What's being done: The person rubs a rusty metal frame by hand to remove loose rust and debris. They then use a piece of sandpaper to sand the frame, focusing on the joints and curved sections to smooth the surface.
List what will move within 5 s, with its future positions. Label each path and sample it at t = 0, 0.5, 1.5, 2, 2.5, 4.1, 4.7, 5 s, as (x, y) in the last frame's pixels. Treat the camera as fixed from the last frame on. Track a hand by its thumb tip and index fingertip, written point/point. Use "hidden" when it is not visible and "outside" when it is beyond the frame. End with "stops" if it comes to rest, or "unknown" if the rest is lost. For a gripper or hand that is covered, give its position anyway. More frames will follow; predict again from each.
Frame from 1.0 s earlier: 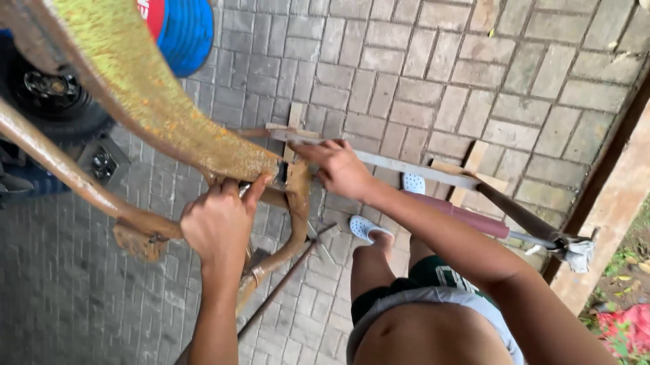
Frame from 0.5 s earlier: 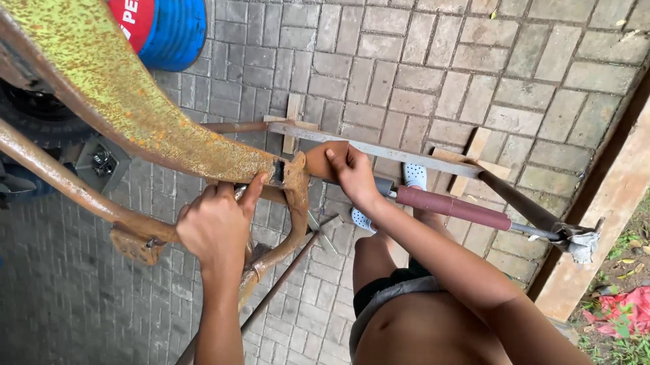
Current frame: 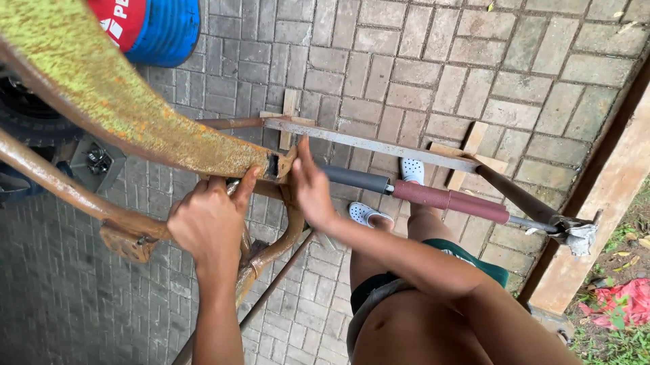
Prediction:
piece of brown sandpaper: (300, 156) (306, 160) (306, 140) (306, 145) (319, 166) (317, 151) (315, 167) (309, 170)
right hand: (297, 160)/(300, 138) (299, 166)/(300, 153) (316, 135)/(306, 139) (306, 145)/(306, 146) (315, 162)/(315, 165) (301, 156)/(311, 152) (305, 155)/(309, 154) (312, 158)/(317, 163)

